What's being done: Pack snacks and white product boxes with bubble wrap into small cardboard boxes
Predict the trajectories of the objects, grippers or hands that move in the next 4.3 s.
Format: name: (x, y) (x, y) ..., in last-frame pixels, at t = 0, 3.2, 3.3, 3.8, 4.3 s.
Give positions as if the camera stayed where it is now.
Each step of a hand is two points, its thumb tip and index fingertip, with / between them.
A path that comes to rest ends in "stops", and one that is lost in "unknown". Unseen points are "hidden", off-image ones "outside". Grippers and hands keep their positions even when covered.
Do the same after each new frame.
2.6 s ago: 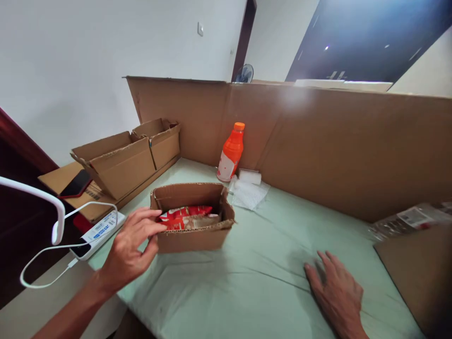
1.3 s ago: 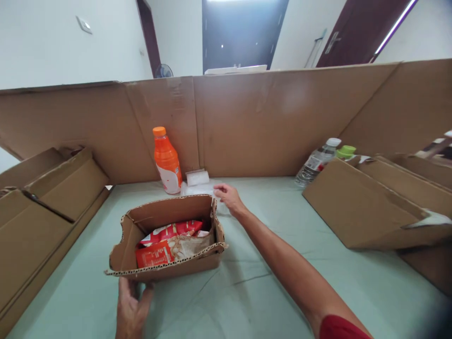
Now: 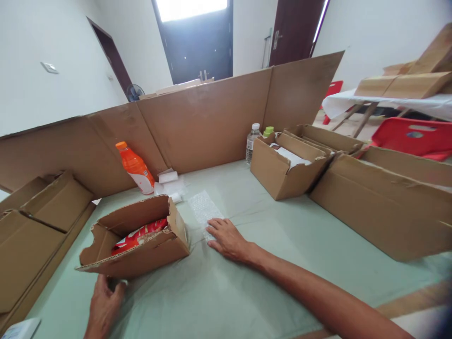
small cardboard box with red and beige snack packets: (136, 241) (147, 238) (147, 238) (141, 238) (142, 208)
short bubble wrap sheet: (206, 211) (191, 235) stops
long bubble wrap strip: hidden (200, 198) (208, 210) (201, 232) (201, 232)
left hand: (125, 276)/(117, 269) (117, 275)/(111, 263) (115, 275)/(108, 263) (132, 276)/(121, 262) (135, 240)/(121, 233)
right hand: (208, 242)/(205, 233) (232, 190)/(237, 180) (244, 214)/(249, 205) (215, 264)/(212, 239) (194, 237)/(187, 224)

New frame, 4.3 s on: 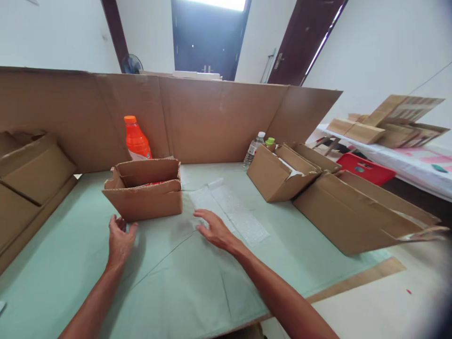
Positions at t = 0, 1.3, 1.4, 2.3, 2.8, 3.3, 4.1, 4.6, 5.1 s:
short bubble wrap sheet: (203, 205) (197, 243) (197, 246) (205, 252) (192, 249) (187, 251) stops
long bubble wrap strip: (239, 212) (239, 212) (239, 212) (247, 243) (242, 247) (238, 245) (239, 244) (233, 246) (224, 250)
left hand: (135, 223)/(117, 215) (178, 271)/(187, 267) (179, 272)/(188, 269) (215, 308)/(230, 263) (208, 284)/(214, 259) (217, 259)/(216, 238) (215, 263)/(219, 243) (215, 271)/(222, 246) (210, 261)/(211, 241)

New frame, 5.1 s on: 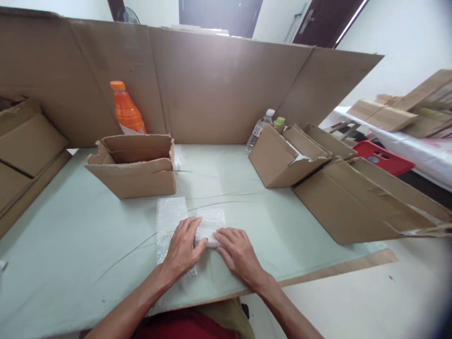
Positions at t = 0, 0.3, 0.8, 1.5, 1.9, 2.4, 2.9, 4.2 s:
small cardboard box with red and beige snack packets: (134, 167) (134, 167) (134, 167) (134, 167) (134, 167) (134, 167) (143, 163) (138, 196)
short bubble wrap sheet: (172, 226) (172, 226) (179, 235) (209, 187) stops
long bubble wrap strip: (210, 231) (207, 232) (213, 232) (209, 237) (187, 252) (189, 237) (203, 183) (115, 211)
left hand: (201, 239)/(204, 220) (196, 239)/(201, 221) (182, 240)/(181, 220) (182, 245)/(179, 220) (184, 250)/(179, 224) (156, 208)/(158, 190) (120, 170)/(132, 166) (87, 226)/(94, 218)
right hand: (221, 248)/(212, 238) (215, 239)/(210, 226) (217, 235)/(219, 221) (213, 236)/(217, 214) (201, 255)/(202, 230) (200, 234)/(196, 225) (210, 182)/(208, 179) (139, 203)/(141, 208)

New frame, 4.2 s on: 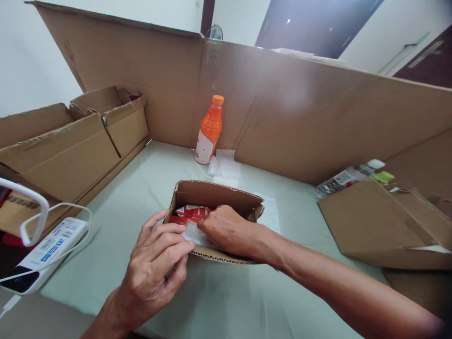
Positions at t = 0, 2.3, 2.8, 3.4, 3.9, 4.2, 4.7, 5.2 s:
small cardboard box with red and beige snack packets: (214, 222) outside (402, 285) stops
small cardboard box with two red snack bags: (53, 160) (53, 160) (53, 160) (53, 160) (53, 160) (53, 160) (53, 160) (24, 176)
short bubble wrap sheet: (270, 217) (270, 217) (270, 217) (266, 211) (243, 168) (231, 170) stops
right hand: (213, 230)/(212, 236) outside outside (265, 236)/(259, 228) (231, 158)/(230, 163) (214, 169)/(216, 170) (96, 137)/(77, 116) (132, 169)/(125, 168)

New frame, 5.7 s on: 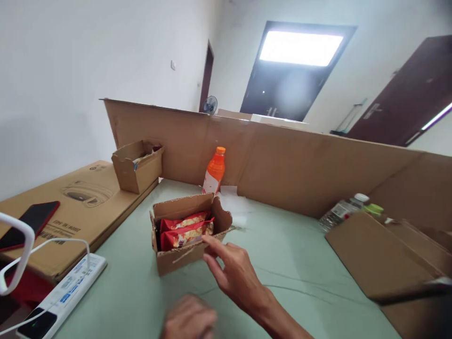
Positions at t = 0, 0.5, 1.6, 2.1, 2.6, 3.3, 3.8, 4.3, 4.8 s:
small cardboard box with two red snack bags: (189, 234) (185, 234) (257, 242) (254, 238) (249, 244) (244, 238) (248, 223) stops
short bubble wrap sheet: (235, 205) (235, 205) (235, 205) (235, 205) (253, 226) (297, 276) (304, 273) (295, 274) (286, 278)
left hand: (207, 320)/(216, 317) (171, 264)/(156, 241) (211, 269)/(205, 245) (211, 264)/(209, 241) (206, 267)/(202, 253) (215, 260)/(207, 245) (218, 239)/(210, 223) (214, 313)/(213, 283) outside/(265, 316)
right hand: (211, 253)/(202, 242) (229, 245)/(224, 225) (273, 221)/(271, 228) unknown

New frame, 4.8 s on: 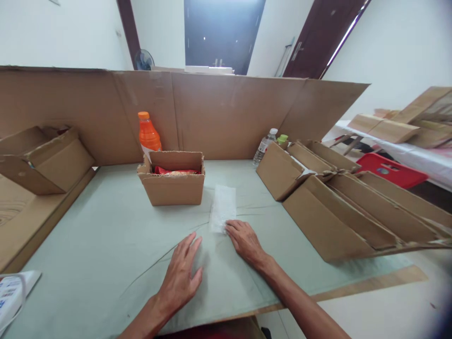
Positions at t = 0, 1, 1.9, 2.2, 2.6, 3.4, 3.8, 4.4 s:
small cardboard box with two red snack bags: (173, 179) (173, 179) (173, 179) (173, 179) (173, 179) (175, 206) stops
short bubble wrap sheet: (223, 209) (212, 243) (205, 257) (200, 267) (219, 261) (209, 193) (174, 219) (177, 211)
left hand: (194, 266)/(201, 240) (200, 256)/(199, 234) (195, 262)/(193, 242) (192, 263)/(183, 243) (181, 233)/(183, 213) (160, 235)/(173, 230) (161, 233)/(172, 229) (152, 237)/(145, 226)
right hand: (230, 234)/(224, 231) (236, 261)/(230, 256) (218, 273)/(210, 267) (214, 266)/(209, 259) (219, 257)/(216, 260) (212, 193)/(211, 194) (177, 211)/(182, 218) (207, 224)/(206, 214)

